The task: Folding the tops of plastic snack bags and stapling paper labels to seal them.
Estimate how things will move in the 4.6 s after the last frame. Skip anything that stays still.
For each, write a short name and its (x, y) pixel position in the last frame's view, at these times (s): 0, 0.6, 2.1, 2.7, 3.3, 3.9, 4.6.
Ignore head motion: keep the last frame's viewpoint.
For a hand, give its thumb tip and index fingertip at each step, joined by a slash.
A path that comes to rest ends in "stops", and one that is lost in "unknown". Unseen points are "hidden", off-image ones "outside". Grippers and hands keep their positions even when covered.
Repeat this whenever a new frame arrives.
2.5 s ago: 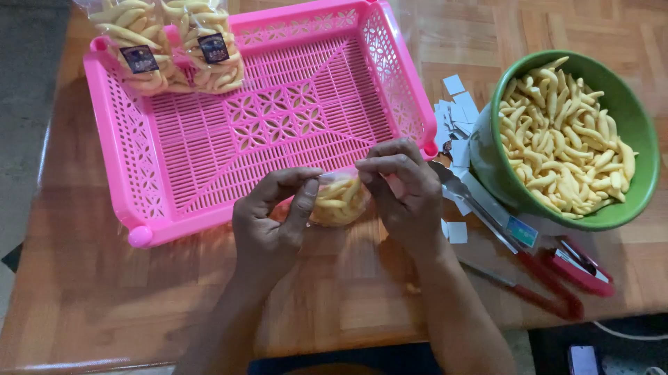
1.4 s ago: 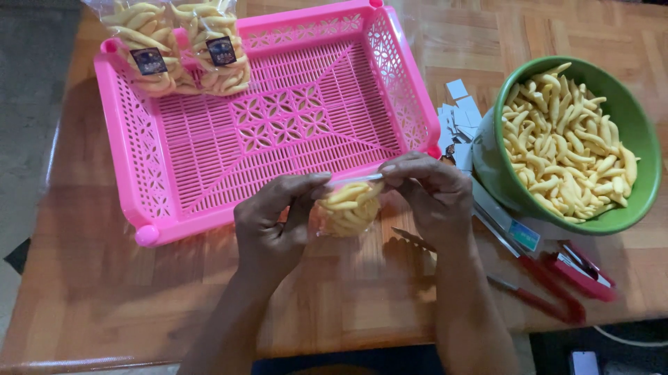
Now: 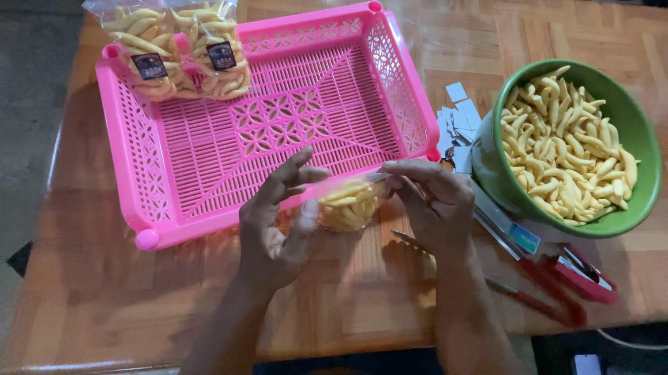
small clear bag of yellow snacks: (348, 203) (349, 207) (365, 213) (362, 210) (363, 206) (362, 201) (369, 201)
left hand: (316, 199)/(310, 150) (338, 200)/(336, 185) (326, 207)/(352, 209) (334, 206)/(341, 184) (352, 212)/(336, 169) (337, 199)/(334, 192) (338, 202)/(336, 197)
right hand: (397, 177)/(385, 168) (392, 177)/(383, 166) (407, 184)/(394, 188) (391, 184)/(401, 147) (391, 177)/(404, 148) (397, 178)/(409, 157) (401, 179)/(414, 163)

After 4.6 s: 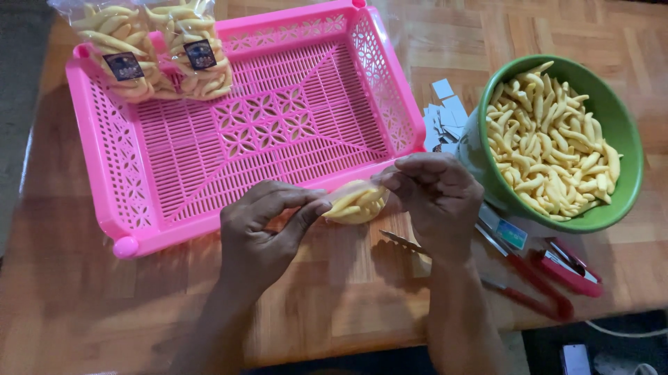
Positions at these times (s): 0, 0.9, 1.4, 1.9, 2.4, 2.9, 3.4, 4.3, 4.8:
small clear bag of yellow snacks: (355, 201) (367, 202) (357, 210) (377, 218) (363, 224) (365, 235) (371, 240) stops
pink stapler: (569, 268) (569, 268) (569, 268) (571, 269) (600, 286) (491, 278) (434, 257) (428, 253) (426, 254)
left hand: (324, 204)/(321, 198) (358, 195)/(357, 189) (350, 196)/(350, 192) (368, 209)/(367, 207) (356, 219)/(352, 213) (363, 238)/(360, 228) (364, 240)/(362, 236) stops
right hand: (387, 178)/(401, 161) (388, 179)/(402, 160) (494, 185)/(516, 172) (586, 293)/(600, 261) (592, 302)/(609, 261) (475, 304)/(479, 227) (409, 284)/(413, 211) (405, 272)/(411, 227) (406, 271)/(417, 228)

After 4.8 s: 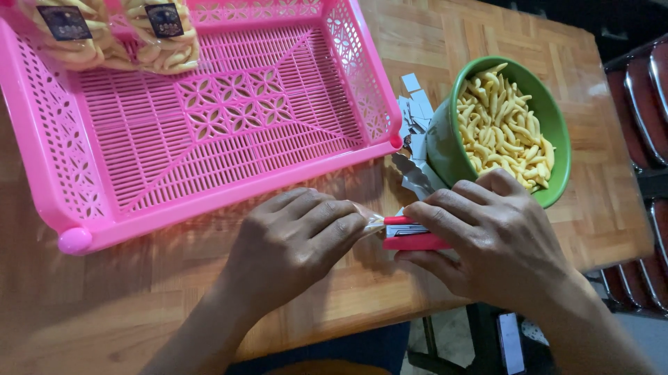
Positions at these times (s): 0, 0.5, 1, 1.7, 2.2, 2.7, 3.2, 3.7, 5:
small clear bag of yellow snacks: (368, 221) (364, 220) (366, 221) (366, 219) (358, 222) (346, 220) (349, 221) (351, 221) (349, 206)
pink stapler: (415, 234) (417, 230) (443, 227) (468, 232) (431, 240) (384, 230) (391, 240) (392, 242) (441, 303)
left hand: (362, 222)/(361, 220) (361, 225)/(357, 212) (349, 216)/(343, 209) (350, 215)/(346, 212) (346, 213)/(346, 213) (347, 216)/(342, 212) (349, 222)/(345, 215) (350, 220)/(349, 212) (332, 191)/(331, 181)
right hand: (396, 252)/(407, 210) (400, 243)/(409, 209) (411, 244)/(429, 205) (429, 258)/(442, 189) (394, 255)/(396, 186) (364, 255)/(371, 197) (368, 251)/(372, 200) (372, 240)/(378, 201) (398, 307)/(408, 254)

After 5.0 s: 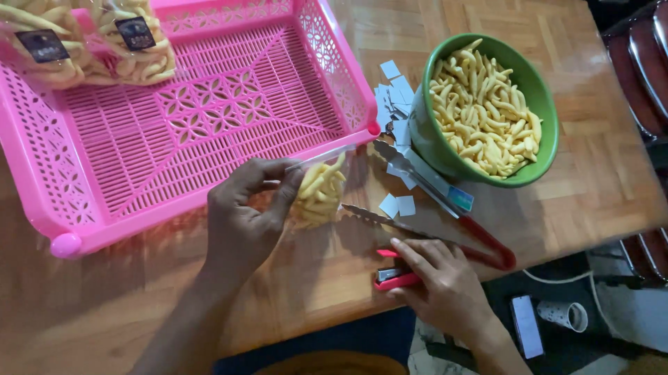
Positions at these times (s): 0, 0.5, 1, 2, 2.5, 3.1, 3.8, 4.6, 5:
small clear bag of yellow snacks: (317, 191) (303, 189) (294, 183) (302, 180) (307, 181) (316, 197) (318, 203) (296, 169) (296, 169)
pink stapler: (399, 274) (418, 260) (410, 278) stops
white square paper label: (389, 206) (389, 206) (389, 206) (432, 218) (407, 232) (370, 236) (355, 243) (372, 230) (376, 241)
left hand: (298, 177)/(298, 168) (275, 166)/(276, 167) (263, 160)/(273, 158) (314, 207)/(256, 119) (321, 207)/(273, 127) (330, 219)/(291, 132) (324, 193)/(315, 176) (315, 220)/(312, 218) (361, 244)/(360, 218)
right hand: (389, 291)/(394, 237) (412, 259)/(431, 225) (459, 241)/(456, 233) (429, 217)/(440, 228) (393, 233)/(385, 223) (333, 235)/(331, 224) (335, 239)/(332, 225) (370, 234)/(372, 224) (374, 246)/(381, 243)

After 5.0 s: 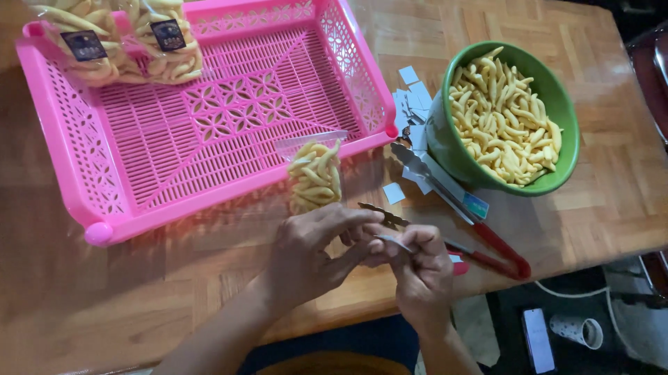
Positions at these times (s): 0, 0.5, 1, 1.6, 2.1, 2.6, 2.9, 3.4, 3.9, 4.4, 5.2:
pink stapler: (457, 265) (425, 263) (433, 263) (437, 259) (471, 263) stops
white square paper label: (394, 243) (373, 229) (377, 226) (345, 196) (358, 205) (360, 202) (364, 202) (368, 215) (367, 220) (370, 216) (375, 225)
white square paper label: (394, 193) (394, 193) (394, 193) (394, 193) (394, 193) (400, 191) (399, 214) (377, 228) (382, 232) (380, 231) (386, 244)
left hand: (379, 245)/(379, 219) (359, 232)/(359, 226) (364, 227)/(366, 219) (338, 203)/(334, 177) (352, 214)/(351, 206) (352, 216)/(349, 183) (355, 213)/(370, 201) (373, 228)/(373, 230) (373, 236)/(370, 236) (371, 235)/(373, 226) (375, 244)/(377, 237)
right hand: (390, 248)/(396, 245) (430, 262)/(441, 254) (425, 279)/(453, 251) (430, 265)/(444, 241) (417, 210)/(418, 188) (402, 188)/(406, 194) (409, 218)/(406, 216) (384, 236)/(378, 233) (403, 225)/(399, 224) (393, 238)/(386, 235) (392, 249)/(395, 240)

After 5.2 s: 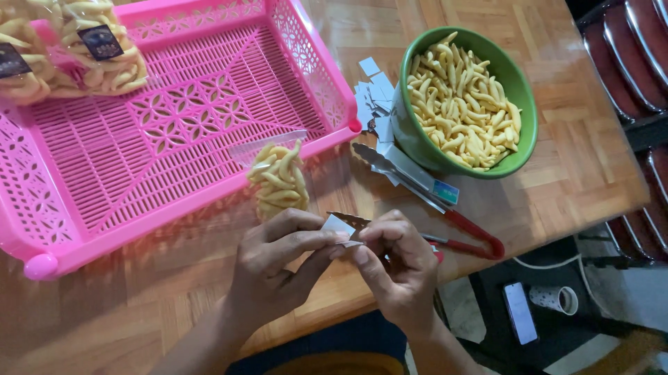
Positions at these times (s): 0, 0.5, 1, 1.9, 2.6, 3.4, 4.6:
white square paper label: (352, 244) (355, 253) (349, 247) (344, 236) (360, 245) (350, 236) (501, 189)
left hand: (339, 246)/(341, 239) (343, 254)/(346, 244) (341, 247)/(344, 238) (335, 241)/(336, 230) (349, 255)/(359, 247) (334, 242)/(326, 201) (313, 225)/(310, 215)
right hand: (358, 248)/(362, 239) (369, 256)/(362, 257) (372, 260)/(361, 249) (393, 226)/(390, 230) (365, 242)/(364, 244) (355, 244)/(357, 240) (510, 191)/(505, 194)

